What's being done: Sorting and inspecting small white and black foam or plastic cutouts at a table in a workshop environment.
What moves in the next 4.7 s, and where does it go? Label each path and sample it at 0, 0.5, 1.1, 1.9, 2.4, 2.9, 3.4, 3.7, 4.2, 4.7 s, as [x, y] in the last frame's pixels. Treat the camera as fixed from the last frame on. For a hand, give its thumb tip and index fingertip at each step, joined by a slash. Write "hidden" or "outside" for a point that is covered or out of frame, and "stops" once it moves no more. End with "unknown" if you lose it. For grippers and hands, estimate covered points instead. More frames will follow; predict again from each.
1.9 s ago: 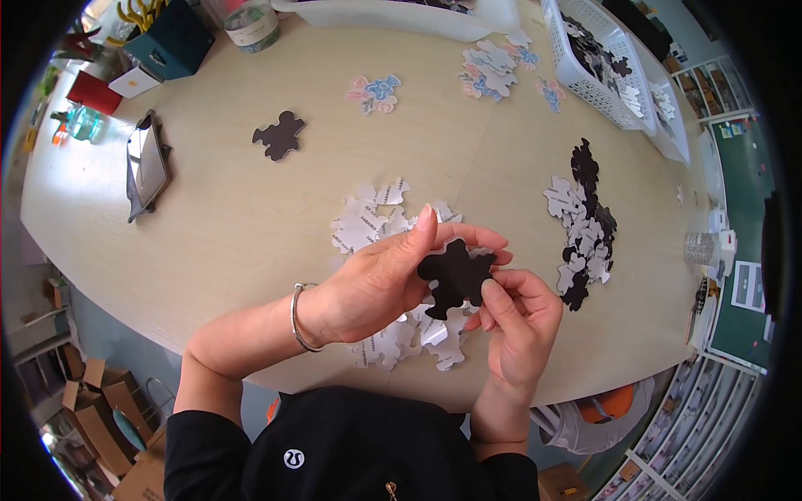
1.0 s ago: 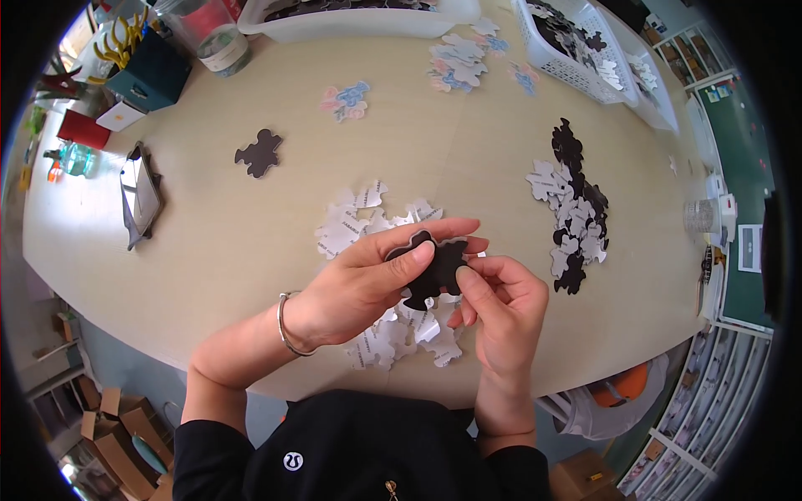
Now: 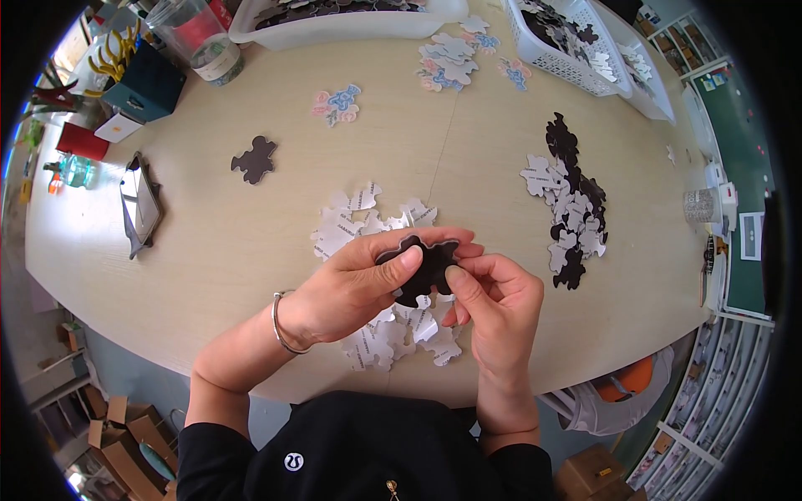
black cutout with white rim: [422, 268] [420, 263] [412, 258] [410, 264] [421, 249] [415, 250] hidden hidden hidden hidden
pink and blue printed cutout with white back: [336, 104] [336, 104] [336, 104] [336, 104] [336, 104] [336, 104] [334, 109] [368, 100] [370, 208] [370, 230]
left hand: [422, 248]/[461, 238] [418, 237]/[458, 234] [425, 249]/[450, 227] [411, 244]/[448, 226] [437, 290]/[418, 256] [391, 201]/[415, 247] outside [337, 88]/[336, 71] [410, 212]/[428, 213] [428, 252]/[433, 233]
right hand: [452, 271]/[449, 265] [454, 263]/[449, 266] [439, 257]/[440, 260] [433, 262]/[439, 260] [457, 247]/[456, 268] [444, 212]/[436, 210] [339, 118]/[335, 90] [378, 112]/[381, 111] [534, 180]/[544, 169] [490, 201]/[466, 221]

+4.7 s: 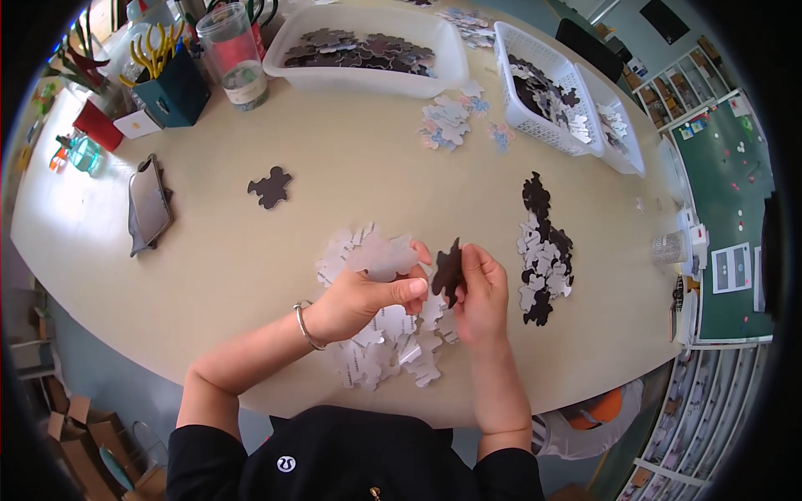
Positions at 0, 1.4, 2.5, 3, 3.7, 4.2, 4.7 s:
pink and blue printed cutout with white back: [381, 257] [379, 287] [367, 358] [358, 381] [354, 392] [358, 390] [362, 389]
black adhesive cutout: [447, 272] [430, 323] [426, 311] [420, 327] [428, 334] stops
left hand: [422, 280]/[426, 266] [433, 324]/[434, 297] [406, 342]/[418, 309] [399, 338]/[406, 342] [402, 350]/[397, 357] [399, 351]/[409, 349] [398, 356]/[412, 341]
right hand: [472, 244]/[451, 260] [430, 277]/[402, 292] [432, 318]/[428, 299] [427, 328]/[426, 314] [436, 334]/[441, 330] [435, 340]/[443, 328] [430, 335]/[441, 323]

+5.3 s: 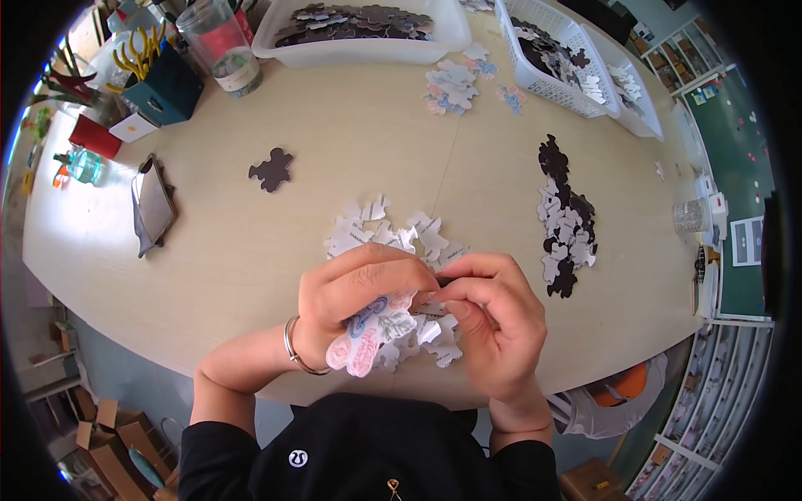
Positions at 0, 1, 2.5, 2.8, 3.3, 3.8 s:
pink and blue printed cutout with white back: [371, 332] [384, 235] [403, 225] [413, 239] [425, 260] [426, 265]
black adhesive cutout: [432, 296] [506, 221] [461, 263] [436, 266] [430, 267] [429, 268]
left hand: [425, 315]/[429, 277] [406, 271]/[406, 244] [366, 190]/[441, 210] [387, 195]/[450, 211] [398, 204]/[461, 229] [398, 205]/[462, 235]
right hand: [445, 294]/[451, 283] [534, 235]/[537, 224] [494, 263]/[495, 262] [472, 266]/[473, 268] [468, 267]/[470, 271] [468, 262]/[467, 273]

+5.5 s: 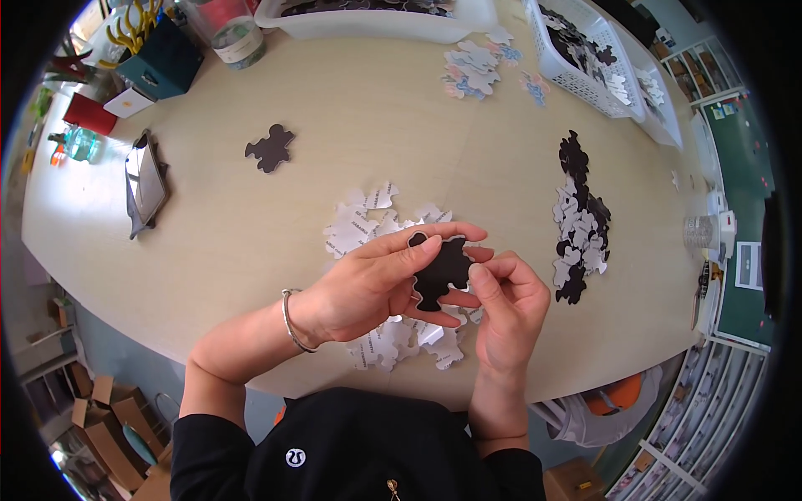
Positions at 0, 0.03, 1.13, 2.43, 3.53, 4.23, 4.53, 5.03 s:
pink and blue printed cutout with white back: [440, 271] [440, 271] [439, 271] [431, 236] [399, 78] hidden hidden hidden
black adhesive cutout: [440, 271] [440, 271] [439, 271] [431, 236] [399, 78] hidden hidden hidden
printed cutout with white back: hidden hidden hidden hidden hidden [418, 200] [437, 260] [433, 280]
left hand: [436, 235]/[473, 235] [436, 235]/[473, 235] [431, 227]/[477, 234] [429, 229]/[421, 235] [373, 71]/[381, 96] [411, 144]/[441, 187] [447, 269]/[472, 248] [425, 298]/[450, 254]
right hand: [479, 267]/[476, 271] [479, 267]/[476, 272] [518, 276]/[523, 277] [434, 262]/[439, 287] [473, 129]/[480, 144] [450, 208]/[453, 173] [560, 152]/[580, 147] [566, 170]/[579, 151]

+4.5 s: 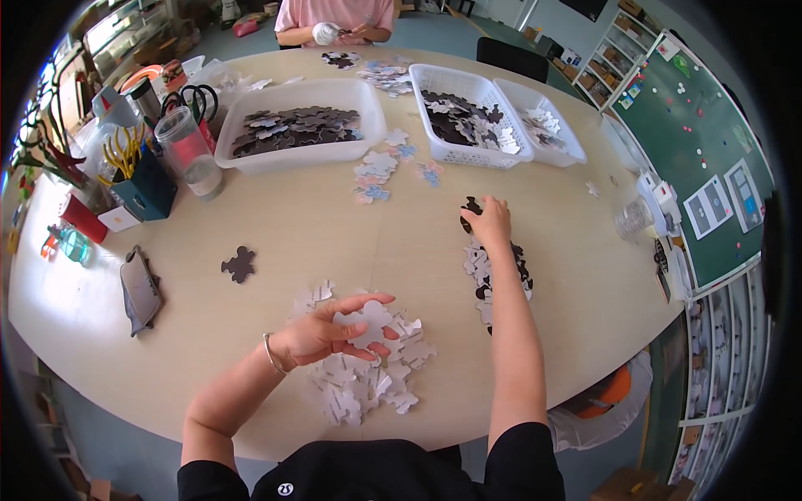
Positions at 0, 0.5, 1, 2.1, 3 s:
printed cutout with white back: [365, 324] [361, 337] [341, 318] [337, 350] [336, 341]
black adhesive cutout: [472, 214] [458, 221] [392, 322] [377, 351] [398, 312]
white backing paper: hidden hidden hidden [374, 353] [382, 329]
left hand: [371, 327]/[392, 311] [358, 349]/[370, 316] [358, 329]/[365, 305] [367, 355]/[374, 353] [362, 340]/[362, 333]
right hand: [462, 217]/[479, 205] [466, 229]/[472, 210] [399, 314]/[400, 286] [378, 338]/[367, 318] [421, 309]/[390, 286]

